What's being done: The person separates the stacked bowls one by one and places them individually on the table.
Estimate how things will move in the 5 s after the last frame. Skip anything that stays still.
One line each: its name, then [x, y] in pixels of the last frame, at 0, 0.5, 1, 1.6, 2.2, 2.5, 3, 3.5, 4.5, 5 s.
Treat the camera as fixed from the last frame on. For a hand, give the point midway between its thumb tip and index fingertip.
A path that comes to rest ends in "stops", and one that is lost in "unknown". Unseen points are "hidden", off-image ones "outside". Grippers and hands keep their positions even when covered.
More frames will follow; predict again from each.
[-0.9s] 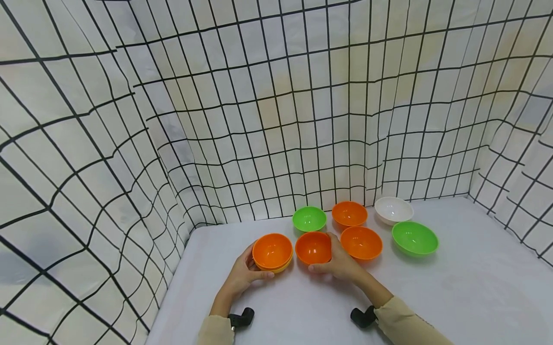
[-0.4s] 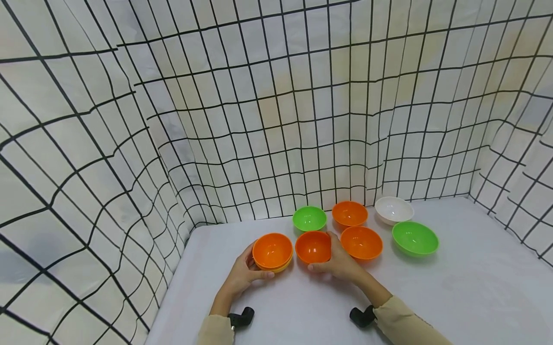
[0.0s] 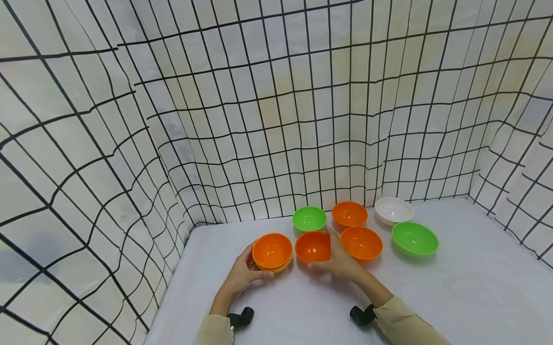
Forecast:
orange plastic bowl: [272, 251] [272, 251] [272, 251] [272, 252] [272, 252] [272, 252] [273, 247] [276, 241] [280, 242] [278, 248]
yellow plastic bowl: [273, 259] [273, 259] [273, 259] [272, 259] [272, 259] [272, 258] [272, 259] [271, 258] [264, 250] [263, 239]
left hand: [258, 254] [258, 254] [258, 255] [257, 256] [257, 256] [257, 256] [257, 256] [257, 255] [250, 249] [246, 241]
right hand: [306, 244] [299, 243] [280, 246] [266, 248] [264, 249] [263, 250] [265, 245] [268, 239] [273, 240] [271, 245]

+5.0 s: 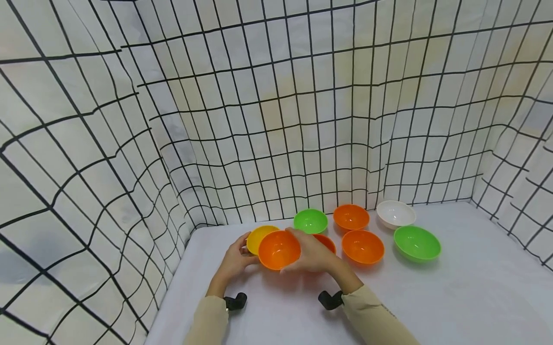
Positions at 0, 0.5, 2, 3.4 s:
orange plastic bowl: [279, 250] [276, 260] [272, 260] [270, 261]
yellow plastic bowl: [264, 241] [266, 234] [271, 229] [271, 229]
right hand: [272, 247] [268, 256] [266, 258] [266, 251]

